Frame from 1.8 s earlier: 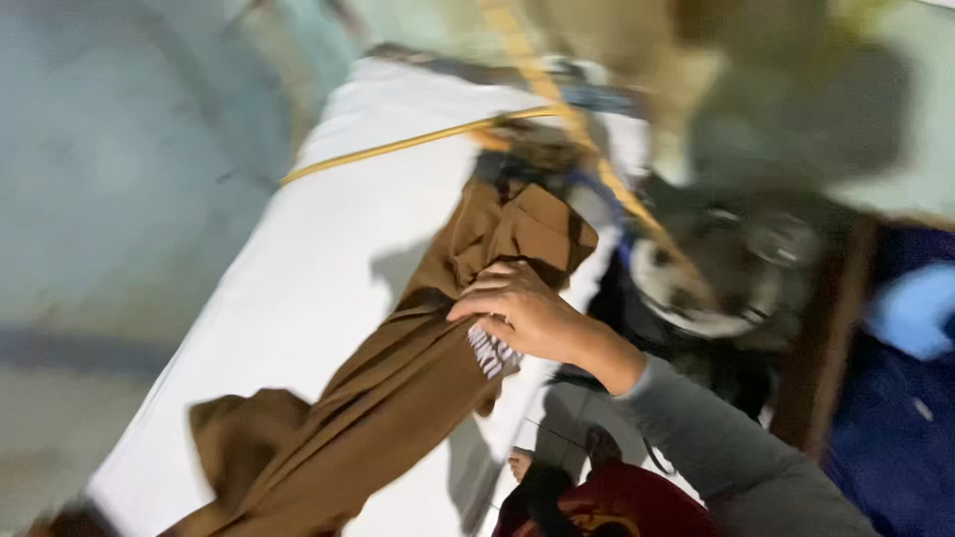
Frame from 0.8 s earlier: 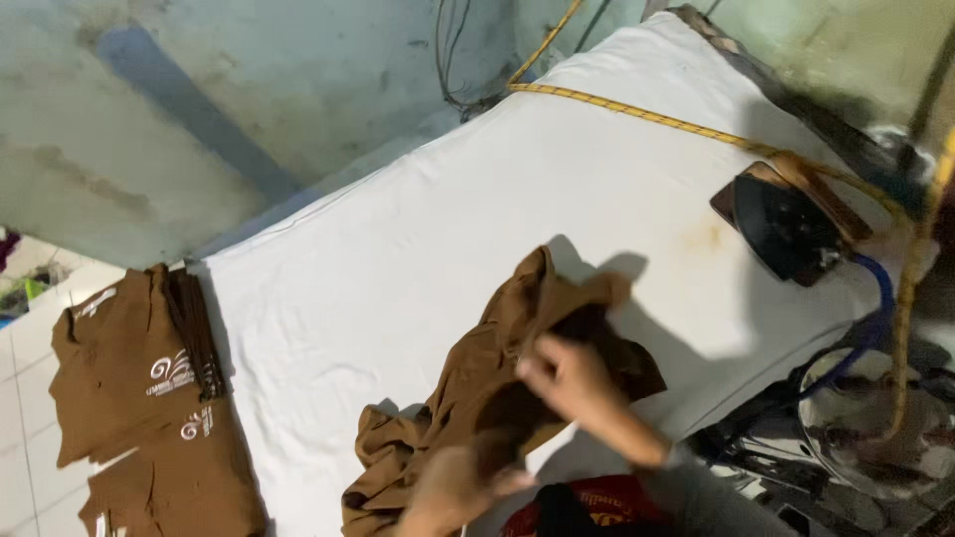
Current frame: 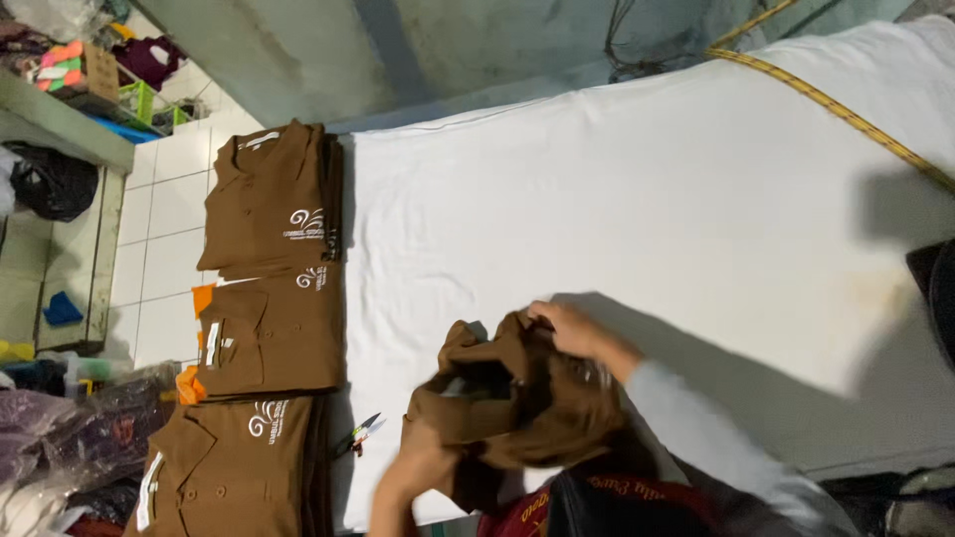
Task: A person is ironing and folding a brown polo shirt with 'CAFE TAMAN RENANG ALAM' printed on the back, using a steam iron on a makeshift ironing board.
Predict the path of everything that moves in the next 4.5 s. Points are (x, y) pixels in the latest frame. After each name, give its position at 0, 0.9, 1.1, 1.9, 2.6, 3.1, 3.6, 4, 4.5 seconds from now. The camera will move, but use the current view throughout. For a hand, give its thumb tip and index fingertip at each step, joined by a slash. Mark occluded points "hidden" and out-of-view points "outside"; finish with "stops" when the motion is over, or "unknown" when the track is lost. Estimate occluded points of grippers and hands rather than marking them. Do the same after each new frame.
brown polo shirt with white lettering: (507, 406) (590, 391) (593, 389) (599, 388) (616, 383) (615, 378) (616, 375) (608, 380) (603, 383)
left hand: (454, 458)/(463, 444) (534, 386)/(525, 373) (536, 375)/(526, 353) (567, 324)/(547, 306) (633, 310)/(620, 345) (661, 314)/(626, 325) (641, 347)/(639, 309) (649, 322)/(641, 300) (574, 311)/(559, 303)
right hand: (549, 331)/(532, 321) (596, 356)/(598, 332) (597, 363)/(596, 349) (591, 364)/(598, 360) (667, 338)/(680, 315) (648, 344)/(672, 327) (675, 325)/(666, 333) (650, 352)/(652, 348) (635, 296)/(651, 296)

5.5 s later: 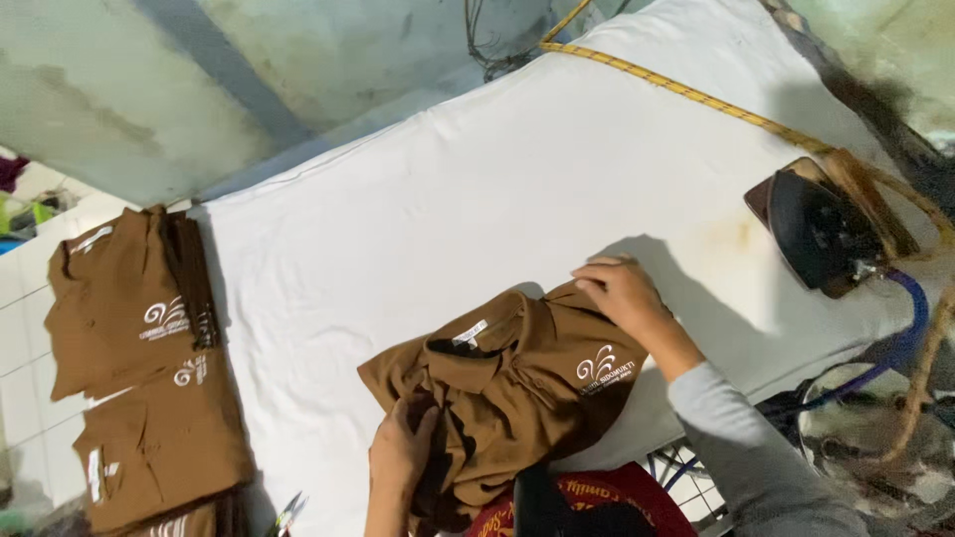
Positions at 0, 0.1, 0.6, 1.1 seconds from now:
left hand: (434, 416)/(425, 407) (437, 420)/(427, 414) (442, 441)/(422, 445) (363, 445)/(360, 441)
right hand: (581, 287)/(576, 277) (575, 298)/(569, 286) (607, 319)/(604, 319) (608, 282)/(604, 275)

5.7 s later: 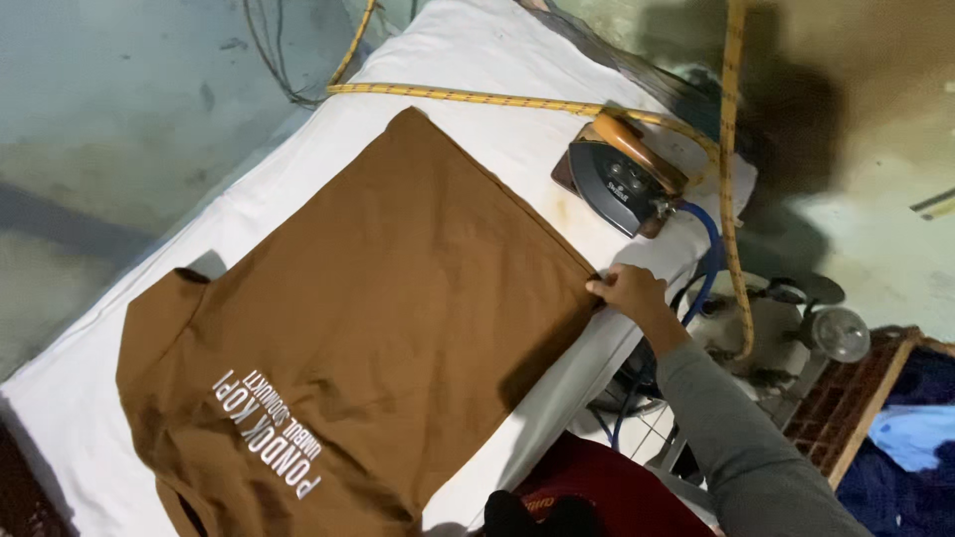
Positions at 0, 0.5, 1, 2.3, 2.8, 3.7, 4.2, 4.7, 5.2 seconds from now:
brown polo shirt with white lettering: (366, 343) (385, 351) (393, 351) (372, 342) (345, 348) (334, 371) (361, 340) (338, 344) (298, 337)
right hand: (589, 291)/(608, 285) (615, 300)/(624, 289) (594, 311)/(607, 302) (473, 286)/(467, 252) (423, 303)/(412, 272) (418, 308)/(408, 278) (380, 303)/(363, 288) (215, 266)/(227, 277) (156, 291)/(153, 286)

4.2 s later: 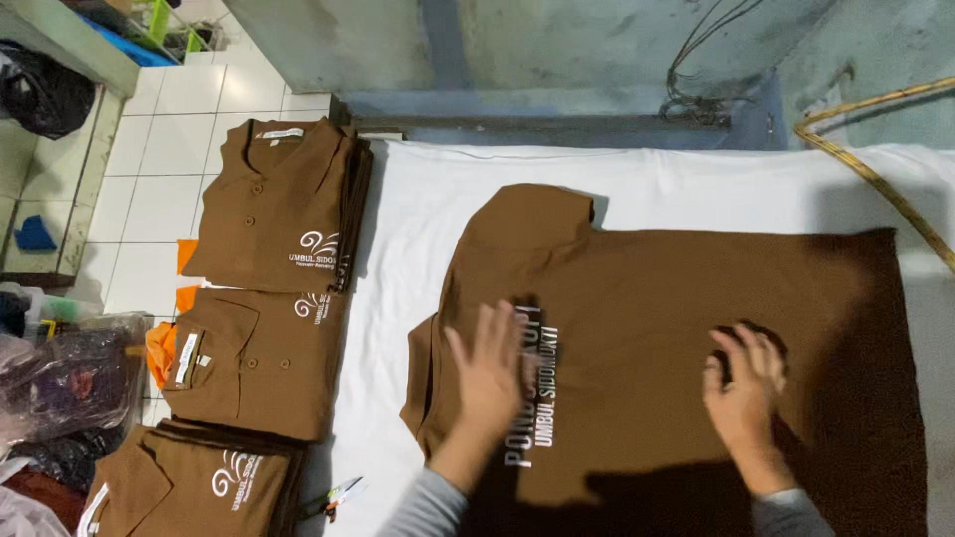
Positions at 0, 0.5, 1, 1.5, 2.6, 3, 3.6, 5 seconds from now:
brown polo shirt with white lettering: (657, 380) (653, 373) (630, 335) (678, 359) (654, 351) (681, 372) (687, 416) (630, 398)
left hand: (537, 370)/(517, 324) (578, 383)/(535, 315) (526, 287)/(493, 248) (512, 268)/(483, 237) (466, 241)/(449, 229) (570, 380)/(551, 336) (638, 440)/(608, 382) outside
right hand: (711, 375)/(712, 350) (612, 213)/(601, 224) (553, 189)/(552, 182) (742, 276)/(746, 260) (885, 253)/(902, 252) (849, 368)/(878, 335) (886, 527)/(935, 506) outside/(408, 521)

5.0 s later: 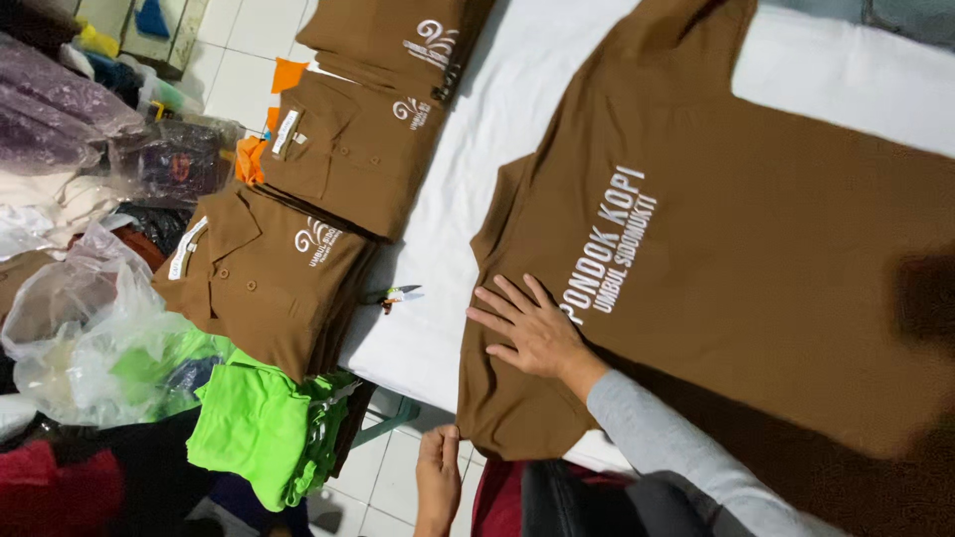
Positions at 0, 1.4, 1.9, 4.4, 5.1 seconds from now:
brown polo shirt with white lettering: (724, 276) (758, 338) (797, 378) (772, 272) (789, 290)
left hand: (452, 436)/(463, 439) (459, 430)/(462, 425) (567, 434)/(573, 404) (508, 203)/(503, 177) (576, 150)/(573, 149)
right hand: (487, 355)/(466, 315) (531, 461)/(529, 457) outside unknown

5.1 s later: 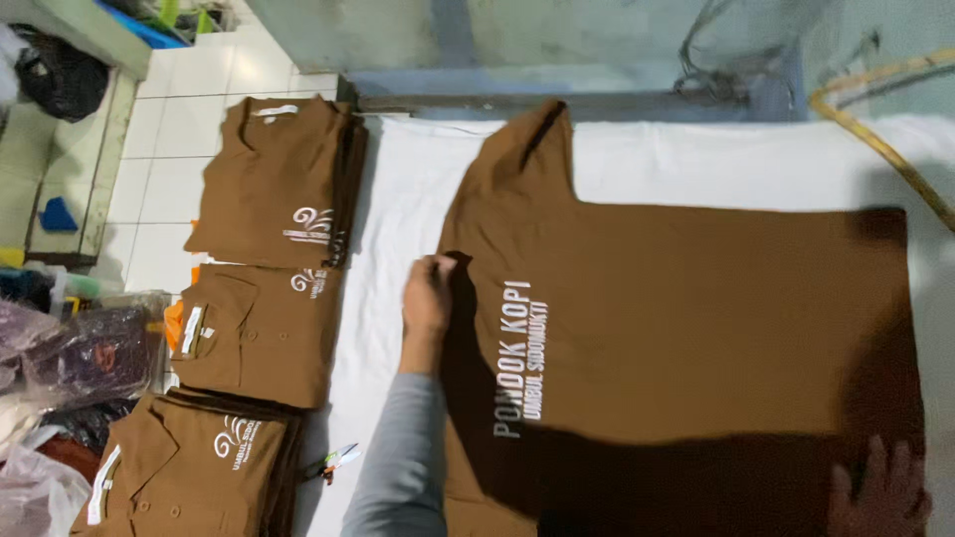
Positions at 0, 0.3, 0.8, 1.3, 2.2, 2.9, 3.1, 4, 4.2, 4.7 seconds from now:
brown polo shirt with white lettering: (664, 358) (659, 374) (681, 390) (701, 393) (666, 330) (666, 330) (643, 343) (653, 373) (630, 381) (649, 370)
steam iron with wooden handle: outside outside outside outside (816, 259) (714, 245) (646, 238) (525, 269) (652, 309) (847, 378)
left hand: (454, 278)/(453, 276) (449, 481)/(445, 478) (613, 424)/(586, 363) (622, 420)/(597, 366) unknown
right hand: (840, 477)/(881, 449) (841, 478)/(882, 451) (851, 484)/(888, 460) outside (883, 263)/(871, 238) (757, 239)/(744, 220) (671, 227)/(651, 210) (533, 271)/(521, 266) (678, 322)/(676, 307) (887, 401)/(899, 384)

